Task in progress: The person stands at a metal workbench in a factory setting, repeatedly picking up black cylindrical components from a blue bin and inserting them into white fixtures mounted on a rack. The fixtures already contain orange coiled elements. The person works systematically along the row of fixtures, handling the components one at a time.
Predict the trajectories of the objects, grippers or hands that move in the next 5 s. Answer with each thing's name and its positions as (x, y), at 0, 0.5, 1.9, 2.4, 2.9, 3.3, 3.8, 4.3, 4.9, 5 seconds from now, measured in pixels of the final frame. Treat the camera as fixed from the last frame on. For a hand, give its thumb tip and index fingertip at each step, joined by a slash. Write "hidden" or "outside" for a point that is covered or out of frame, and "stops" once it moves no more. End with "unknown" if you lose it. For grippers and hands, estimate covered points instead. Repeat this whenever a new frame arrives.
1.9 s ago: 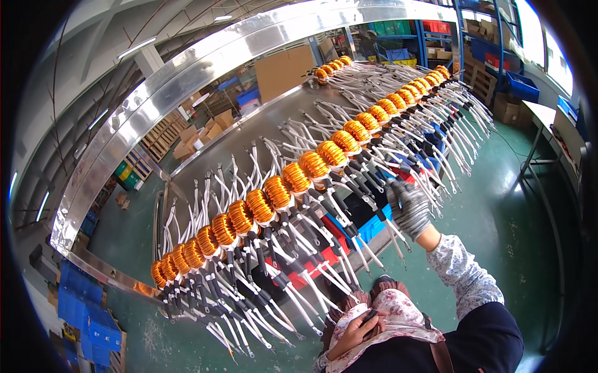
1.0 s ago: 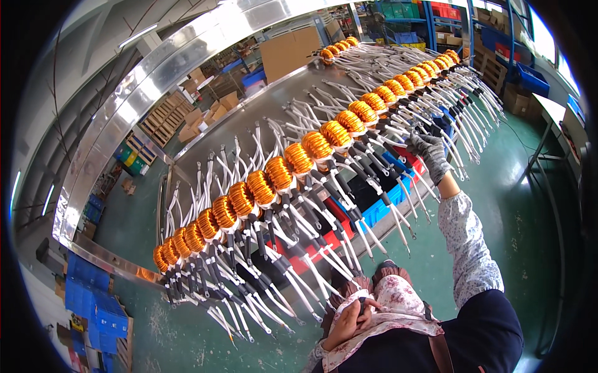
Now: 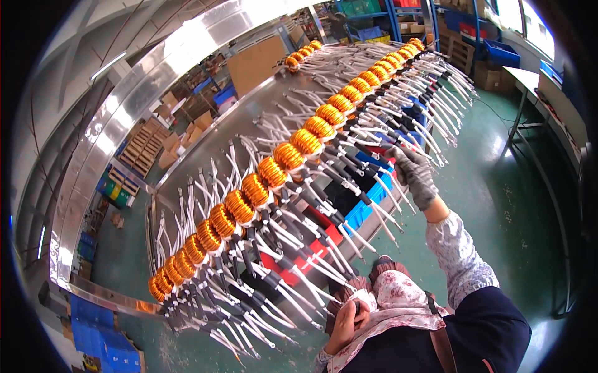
small bunch of black sleeves: (358, 311) (359, 308) (365, 310) (365, 309) (364, 315) (365, 314) (367, 312) (370, 311) (367, 318) (368, 319)
black sleeve tube: (391, 153) (376, 142) (355, 137) hidden hidden hidden hidden hidden hidden hidden
black sleeve tube: hidden hidden hidden (359, 290) (394, 142) (385, 140) (376, 139) (378, 136) (371, 135) hidden
left hand: (349, 302)/(367, 309) (354, 300)/(371, 307) (359, 300)/(376, 298) (362, 298)/(373, 295) (364, 303)/(377, 296) (364, 302)/(377, 296) (365, 301)/(378, 294) (368, 300)/(380, 292) (367, 307)/(376, 294) (367, 307)/(374, 293)
right hand: (398, 150)/(388, 157) (371, 138)/(367, 142) (365, 133)/(358, 136) (365, 279)/(361, 272) (394, 143)/(394, 137) (386, 142)/(387, 138) (377, 142)/(379, 131) (382, 136)/(385, 129) (378, 138)/(381, 128) (389, 141)/(394, 130)

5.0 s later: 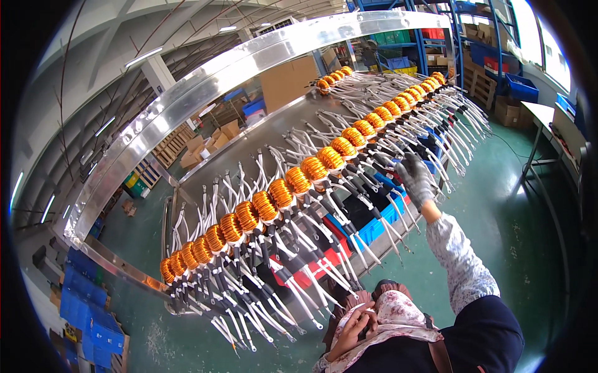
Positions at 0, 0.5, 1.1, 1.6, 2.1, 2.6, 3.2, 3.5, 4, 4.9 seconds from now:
blue plastic bin of black sleeves: (425, 150) (425, 150) (425, 150) (425, 150) (425, 150) (425, 150) (425, 150) (425, 150) (424, 148) (428, 178)
small bunch of black sleeves: (364, 327) (370, 345) hidden hidden hidden hidden hidden hidden hidden hidden
left hand: (365, 315)/(373, 303) (371, 332)/(383, 325) (381, 311)/(385, 306) (406, 273)/(409, 270) (421, 266)/(425, 263) (430, 246)/(434, 244) (391, 266)/(395, 264) (390, 258)/(394, 258) (407, 236)/(409, 233) (436, 198)/(438, 199)
right hand: (400, 165)/(406, 156) (383, 303)/(382, 296) (390, 297)/(390, 291) (405, 266)/(405, 261) (418, 258)/(417, 254) (432, 238)/(425, 243) (396, 219)/(391, 224) (420, 207)/(414, 208) (440, 160)/(433, 161) (454, 216)/(450, 217)

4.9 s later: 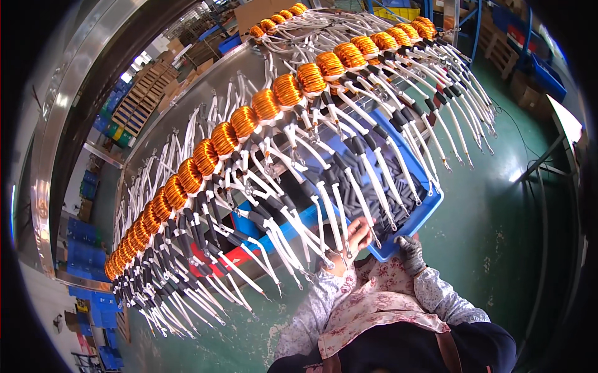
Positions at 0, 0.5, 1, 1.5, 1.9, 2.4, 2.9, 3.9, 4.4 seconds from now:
blue plastic bin of black sleeves: (370, 186) (381, 188) (382, 188) (379, 189) (377, 187) (374, 183) (367, 150) stops
large handful of black sleeves: (372, 198) (384, 210) (396, 223) (365, 200) (368, 196) (361, 203) (382, 230) hidden hidden
left hand: (368, 225)/(374, 222) (389, 223)/(383, 186) (389, 237)/(399, 210) (372, 193)/(372, 181) (380, 205)/(382, 187) (365, 195)/(359, 177) (387, 214)/(387, 198) (373, 305)/(371, 283) (383, 303)/(388, 286)
right hand: (400, 240)/(396, 239) (401, 242)/(396, 243) (400, 242)/(394, 243) (402, 235)/(396, 237) (396, 238)/(389, 239) (394, 230)/(388, 230) (403, 163)/(397, 160) (353, 304)/(348, 300) (351, 293)/(348, 287)

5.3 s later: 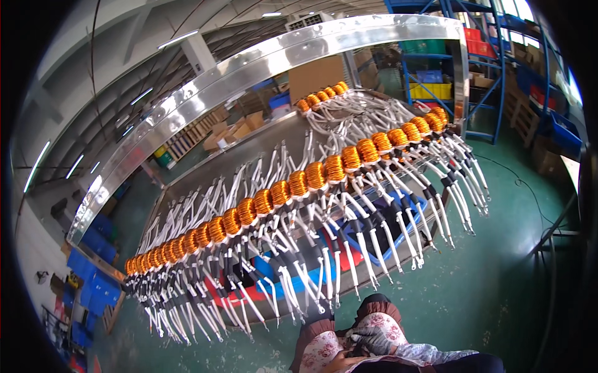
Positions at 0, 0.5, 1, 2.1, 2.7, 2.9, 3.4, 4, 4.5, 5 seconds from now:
large handful of black sleeves: (358, 352) (347, 344) (331, 346) (321, 348) (315, 351) (311, 349) stops
black sleeve tube: hidden hidden hidden (267, 245) (279, 258) (270, 261) (272, 258) (271, 246) (271, 240) (266, 243)
left hand: (369, 351)/(368, 345) (353, 347)/(354, 337) (337, 349)/(342, 346) (326, 343)/(331, 336) (317, 340)/(321, 339) (313, 338)/(318, 336) (313, 339)/(320, 339) (314, 338)/(319, 338) (314, 340)/(319, 339) (308, 340)/(314, 339)
right hand: (353, 340)/(348, 340) (363, 333)/(362, 327) (333, 332)/(331, 325) (272, 258)/(273, 244) (293, 268)/(284, 258) (284, 276)/(276, 263) (277, 253)/(273, 258) (278, 250)/(276, 249) (278, 240)/(283, 238) (278, 242)/(279, 251)

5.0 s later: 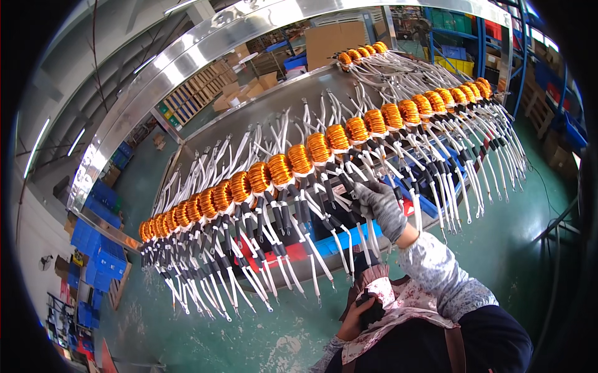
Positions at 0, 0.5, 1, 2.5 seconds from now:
black sleeve tube: hidden hidden (367, 296) (371, 183)
right hand: (359, 181)/(358, 192) (359, 175)/(352, 184) (373, 295)/(369, 288) (379, 170)/(372, 180)

